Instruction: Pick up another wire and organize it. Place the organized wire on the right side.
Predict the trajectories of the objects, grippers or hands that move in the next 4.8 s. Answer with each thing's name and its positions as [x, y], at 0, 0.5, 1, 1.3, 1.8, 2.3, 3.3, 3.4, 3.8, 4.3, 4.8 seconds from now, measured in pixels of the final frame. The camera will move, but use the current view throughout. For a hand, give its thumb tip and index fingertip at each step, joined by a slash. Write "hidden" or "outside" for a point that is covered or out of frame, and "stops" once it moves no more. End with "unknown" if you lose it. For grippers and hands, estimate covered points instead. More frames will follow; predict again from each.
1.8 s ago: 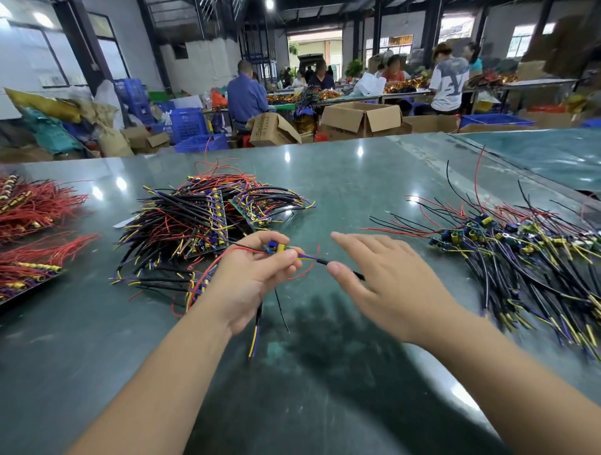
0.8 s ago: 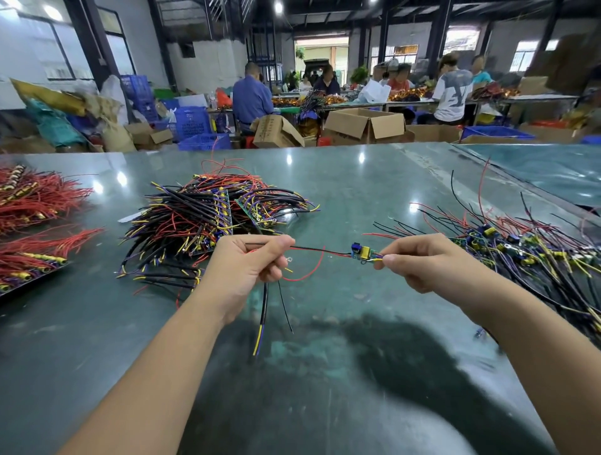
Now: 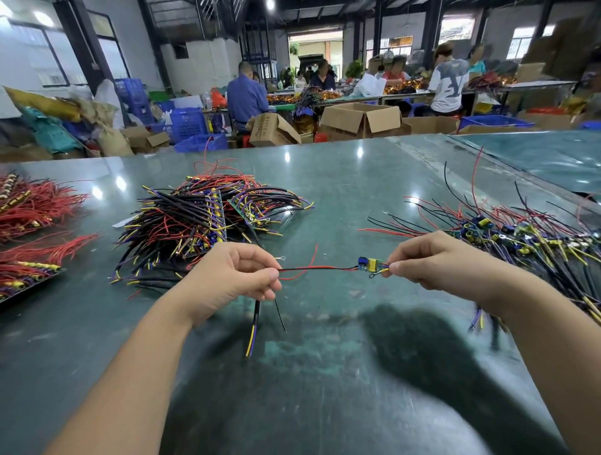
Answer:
small circuit board with black cable and red lead: [370, 265] [360, 282] [350, 273] [349, 274] [353, 271] [359, 275] [360, 273] [354, 273] [499, 197] hidden hidden
small circuit board with black cable and red lead: [257, 308] [257, 308] [257, 308] [257, 308] [257, 308] [257, 308] [257, 308] [257, 308] [257, 308] [257, 308] [268, 251]
left hand: [275, 275]/[277, 274] [281, 265]/[286, 267] [273, 237]/[280, 232] [271, 240]/[272, 229] [269, 251]/[264, 237] [271, 260]/[269, 257] [265, 230]/[268, 230] [258, 230]/[262, 229] [249, 230]/[252, 218] [249, 239]/[254, 225] [271, 265]/[266, 234]
right hand: [386, 267]/[385, 281] [350, 292]/[347, 267] [342, 275]/[351, 277] [342, 272]/[349, 276] [349, 273]/[348, 275] [357, 280]/[353, 277] [355, 280]/[361, 278] [348, 279]/[351, 277] [484, 184]/[473, 194] [513, 224]/[523, 202] [322, 287]/[309, 278]

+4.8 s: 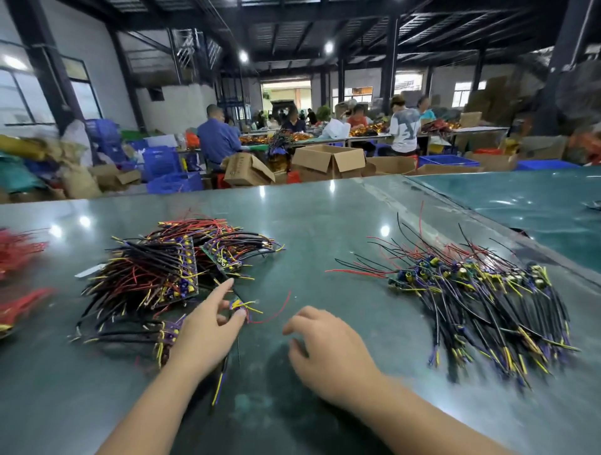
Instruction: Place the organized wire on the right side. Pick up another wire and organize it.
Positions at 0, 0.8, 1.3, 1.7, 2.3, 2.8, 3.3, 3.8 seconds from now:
small circuit board with black cable and red lead: [235, 307] [281, 309] [289, 311] [291, 306] [284, 306] [279, 310] [275, 319] [277, 320]
left hand: [243, 311]/[237, 280] [280, 315]/[288, 302] [289, 309]/[296, 317] [288, 304]/[285, 317] [283, 303]/[285, 308] [283, 302]/[291, 310] [281, 309]/[296, 321] [281, 310]/[297, 319]
right hand: [292, 333]/[280, 324] [295, 304]/[291, 292] [295, 304]/[296, 302] [299, 292]/[304, 293] [312, 286]/[315, 294] [300, 301]/[298, 287] [321, 282]/[323, 278] [340, 270]/[337, 267]

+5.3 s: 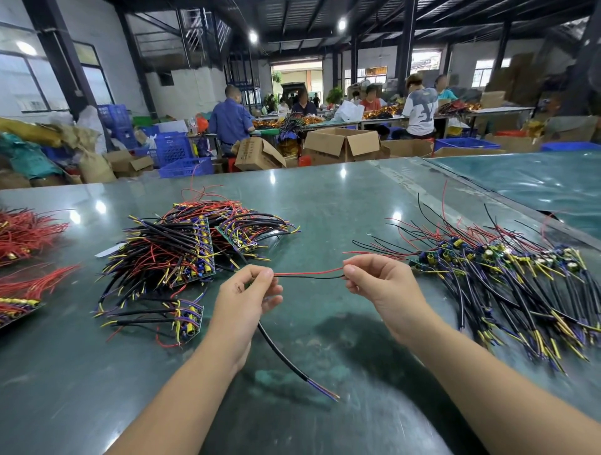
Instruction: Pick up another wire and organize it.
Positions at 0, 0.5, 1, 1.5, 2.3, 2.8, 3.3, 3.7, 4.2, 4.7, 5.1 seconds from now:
small circuit board with black cable and red lead: [263, 286] [273, 287] [285, 290] [299, 306] [294, 301] [290, 305] [288, 280] [302, 294] [295, 291] [297, 291] [312, 299]
left hand: [269, 270]/[277, 279] [281, 272]/[290, 282] [296, 277]/[306, 287] [318, 293]/[328, 303] [309, 285]/[319, 298] [303, 290]/[317, 287] [287, 271]/[297, 265] [309, 290]/[312, 284] [293, 271]/[302, 282] [292, 272]/[304, 281] [309, 292]/[320, 292]
right hand: [344, 269]/[344, 267] [357, 256]/[358, 255] [369, 243]/[370, 243] [375, 239]/[375, 240] [371, 249]/[370, 255] [376, 242]/[387, 221] [292, 316]/[284, 324] [320, 315]/[319, 320] [317, 297]/[317, 309] [313, 292]/[325, 307] [320, 295]/[332, 312]

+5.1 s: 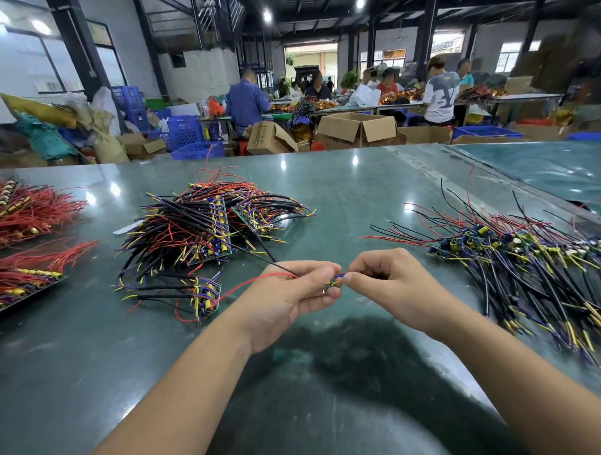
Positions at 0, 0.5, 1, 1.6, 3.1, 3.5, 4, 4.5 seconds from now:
small circuit board with black cable and red lead: [333, 280] [313, 272] [311, 272] [284, 256] [279, 263] [286, 257] [296, 270] [289, 258]
left hand: [331, 272]/[342, 272] [324, 277]/[329, 268] [333, 278]/[333, 268] [301, 259]/[303, 249] [295, 266]/[297, 259] [296, 259]/[298, 248] [312, 274]/[313, 269] [306, 259]/[305, 250]
right hand: [342, 275]/[354, 293] [340, 274]/[338, 292] [339, 270]/[346, 286] [374, 279]/[375, 289] [368, 286]/[371, 308] [388, 241]/[378, 272] [355, 271]/[356, 255] [343, 267]/[349, 281]

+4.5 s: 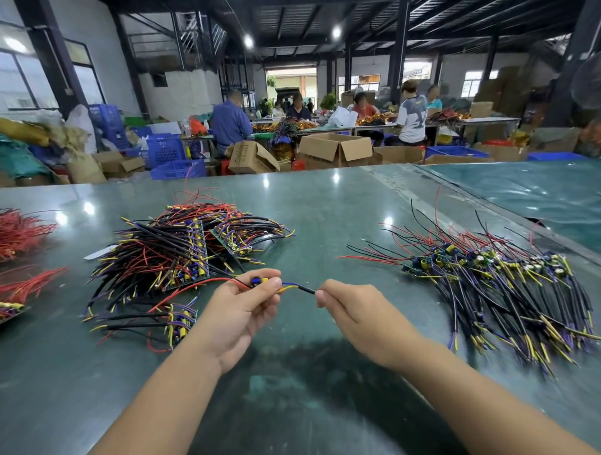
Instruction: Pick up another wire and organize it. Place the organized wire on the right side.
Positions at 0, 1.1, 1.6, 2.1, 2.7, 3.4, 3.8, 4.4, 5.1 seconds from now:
small circuit board with black cable and red lead: [264, 282] [441, 193] [319, 236] [283, 277] [305, 281] [323, 283] [333, 282] [317, 281] [514, 226]
left hand: [281, 283]/[281, 274] [264, 275]/[271, 264] [282, 280]/[284, 270] [253, 261]/[267, 258] [251, 257]/[273, 262] [230, 254]/[251, 261] [239, 256]/[260, 264] [222, 253]/[240, 264] [230, 250]/[249, 246]
right hand: [317, 290]/[324, 304] [461, 218]/[455, 226] [360, 261]/[358, 269] [337, 291]/[336, 303] [317, 288]/[316, 299] [334, 287]/[327, 287] [344, 281]/[348, 292] [329, 282]/[335, 295] [505, 257]/[505, 258]

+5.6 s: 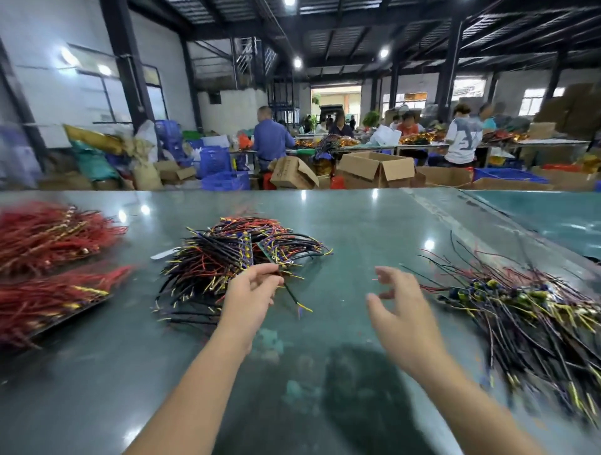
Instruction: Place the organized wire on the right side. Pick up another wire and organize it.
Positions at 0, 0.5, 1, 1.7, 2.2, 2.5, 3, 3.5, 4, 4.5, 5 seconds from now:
strip of joined circuit boards with cables: [205, 319] [224, 331] [328, 313] [349, 312] [352, 313] [353, 318] [348, 320] [344, 316] [267, 307] stops
small circuit board with black cable and red lead: hidden hidden hidden hidden hidden hidden hidden [369, 308] [364, 311] [344, 336] [336, 315]
left hand: [275, 281]/[280, 269] [245, 324]/[244, 299] [326, 325]/[346, 292] [340, 315]/[340, 305] [341, 318]/[345, 311] [342, 318]/[349, 311] [343, 320]/[348, 315] [337, 314]/[346, 310] [269, 298]/[242, 281] [344, 320]/[348, 314] [314, 288]/[314, 290]
right hand: [369, 296]/[370, 269] [359, 325]/[343, 316] [344, 317]/[337, 306] [348, 321]/[346, 312] [353, 310]/[354, 311] [359, 314]/[351, 314] [354, 318]/[354, 315] [360, 311]/[345, 307] [361, 309]/[355, 307] [331, 344]/[337, 340] [352, 313]/[344, 318]

